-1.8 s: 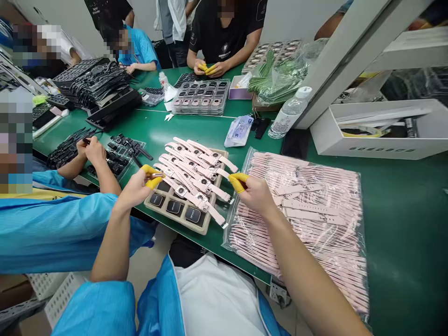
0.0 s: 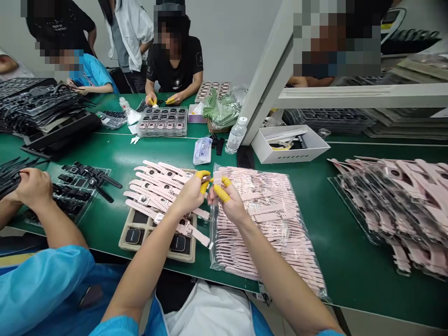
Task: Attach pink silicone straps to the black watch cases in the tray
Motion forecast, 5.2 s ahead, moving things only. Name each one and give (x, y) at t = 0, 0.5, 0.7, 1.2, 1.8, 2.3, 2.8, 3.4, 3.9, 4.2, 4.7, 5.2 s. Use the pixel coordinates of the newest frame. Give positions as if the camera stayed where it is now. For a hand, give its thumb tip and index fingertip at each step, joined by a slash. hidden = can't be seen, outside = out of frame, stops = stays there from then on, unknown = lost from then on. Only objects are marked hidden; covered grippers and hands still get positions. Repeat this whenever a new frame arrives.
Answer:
black smartwatch case: (206, 181) (209, 185) (210, 188) (208, 188) (210, 189) (209, 187) (210, 189) (211, 189) (211, 189) (211, 193) stops
pink silicone strap: (214, 195) (215, 199) (215, 201) (215, 200) (216, 201) (217, 199) (216, 201) (219, 201) (218, 201) (217, 205) stops
left hand: (203, 188)/(210, 175) (203, 192)/(217, 182) (202, 194)/(218, 185) (205, 193)/(217, 183) (205, 195)/(216, 185) (204, 194)/(215, 184) (203, 194)/(218, 184) (205, 193)/(218, 186) (205, 194)/(216, 185) (207, 196)/(219, 190) (207, 196)/(217, 189) (215, 199)/(217, 193)
right hand: (216, 186)/(214, 185) (213, 191)/(213, 197) (213, 191)/(213, 198) (216, 190)/(214, 197) (215, 192)/(217, 202) (217, 189)/(215, 198) (216, 190)/(214, 196) (223, 184)/(217, 201) (216, 190)/(216, 199) (213, 195)/(216, 202) (213, 194)/(217, 202) (214, 193)/(222, 208)

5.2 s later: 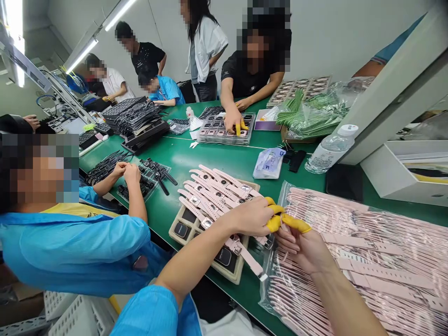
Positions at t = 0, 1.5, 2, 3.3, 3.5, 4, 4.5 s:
black smartwatch case: (275, 216) (235, 179) (272, 203) (276, 208) (271, 209) stops
pink silicone strap: (286, 232) (261, 205) (281, 231) hidden hidden hidden hidden
pink silicone strap with buckle: hidden (285, 217) (290, 220) (292, 222) (288, 224) stops
left hand: (279, 222)/(283, 215) (248, 174)/(240, 172) (272, 206)/(288, 198) (280, 212)/(295, 203) (278, 214)/(290, 206) (276, 211)/(291, 208) (277, 217)/(288, 212)
right hand: (280, 214)/(289, 236) (282, 213)/(280, 223) (287, 210)/(283, 213) (293, 210)/(295, 220) (287, 211)/(288, 217) (288, 211)/(289, 218) (281, 212)/(289, 227)

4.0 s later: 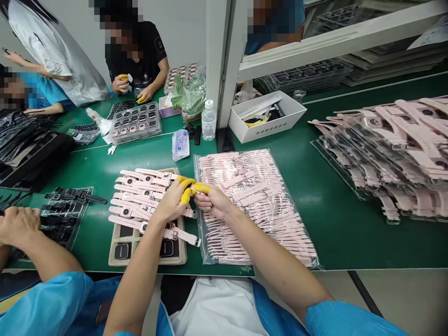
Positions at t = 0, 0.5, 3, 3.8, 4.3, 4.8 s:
black smartwatch case: (188, 189) (189, 191) (121, 235) stops
black smartwatch case: (167, 248) (167, 248) (166, 253) (167, 238) (190, 186) (194, 190)
pink silicone strap with buckle: (199, 195) (198, 199) (135, 239) stops
pink silicone strap: hidden hidden (214, 185) (201, 205) stops
left hand: (188, 191)/(196, 183) (191, 195)/(197, 186) (166, 265)/(163, 269) (163, 243)/(166, 242) (187, 192)/(194, 180) (188, 196)/(199, 185)
right hand: (192, 188)/(196, 191) (190, 191)/(200, 198) (212, 181)/(214, 178) (194, 196)/(201, 204) (191, 192)/(197, 196) (191, 197)/(199, 203)

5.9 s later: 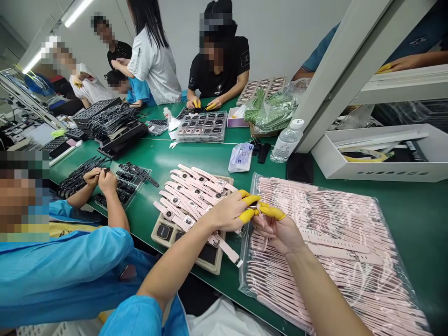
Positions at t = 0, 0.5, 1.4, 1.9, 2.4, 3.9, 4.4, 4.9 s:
black smartwatch case: (253, 205) (246, 208) (244, 209) (247, 209) (243, 194) (249, 200) (252, 203) (252, 206)
pink silicone strap: (262, 222) (259, 222) (257, 224) (258, 223) (260, 225) (248, 224) (247, 226) (248, 231)
pink silicone strap with buckle: hidden hidden hidden hidden (253, 225) (260, 215) (260, 217) (262, 219)
left hand: (250, 211)/(262, 200) (248, 217)/(251, 206) (244, 215)/(249, 210) (248, 216)/(250, 211) (246, 197)/(243, 193) (243, 207)/(255, 197) (244, 209)/(258, 198) (253, 210)/(259, 203)
right hand: (258, 207)/(256, 212) (250, 208)/(254, 217) (248, 208)/(254, 217) (248, 211)/(254, 219) (253, 203)/(252, 221) (251, 206)/(259, 217) (252, 205)/(262, 224) (253, 205)/(266, 225)

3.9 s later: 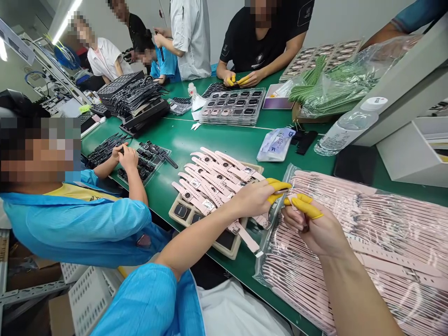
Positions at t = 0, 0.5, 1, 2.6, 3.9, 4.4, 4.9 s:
black smartwatch case: (280, 191) (282, 195) (283, 197) (289, 186) (225, 232) stops
black smartwatch case: (198, 219) (198, 219) (198, 219) hidden (195, 218) (197, 219) (208, 196)
pink silicone strap: (274, 216) (272, 217) (274, 223) hidden (199, 209) stops
pink silicone strap with buckle: (293, 208) (292, 211) (295, 213) hidden (243, 250) stops
pink silicone strap: hidden hidden hidden hidden (345, 233) (353, 233) (306, 209)
left hand: (272, 197)/(290, 189) (272, 199)/(293, 189) (286, 201)/(294, 195) (280, 191)/(295, 174) (194, 220)/(192, 219) (196, 219)/(193, 220) (215, 202)/(215, 195)
right hand: (287, 197)/(294, 210) (287, 196)/(296, 218) (289, 196)/(301, 220) unknown

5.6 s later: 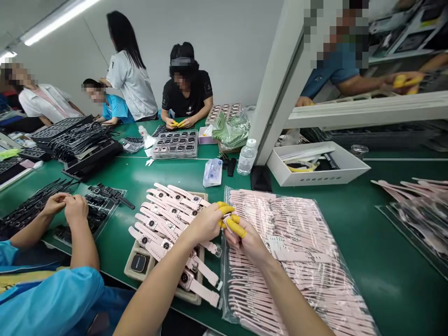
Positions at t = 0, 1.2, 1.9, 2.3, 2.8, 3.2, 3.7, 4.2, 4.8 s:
black smartwatch case: (226, 215) (222, 210) (223, 215) (223, 217) (222, 209) (187, 190) (223, 210) (226, 216) (226, 216)
pink silicone strap: (232, 230) (235, 226) (236, 230) (234, 232) (238, 239) (208, 210) (225, 236) (223, 238) (223, 239)
left hand: (219, 220)/(237, 213) (216, 212)/(229, 205) (224, 219)/(230, 213) (224, 219)/(230, 216) (228, 213)/(225, 210) (196, 189)/(189, 189) (222, 216)/(229, 205) (222, 220)/(236, 212) (227, 221)/(237, 211)
right hand: (228, 218)/(229, 228) (231, 213)/(229, 218) (232, 213)/(234, 224) (229, 215)/(234, 226) (233, 214)/(229, 225) (223, 219)/(221, 231) (229, 215)/(232, 221) (228, 221)/(230, 227) (231, 216)/(237, 226)

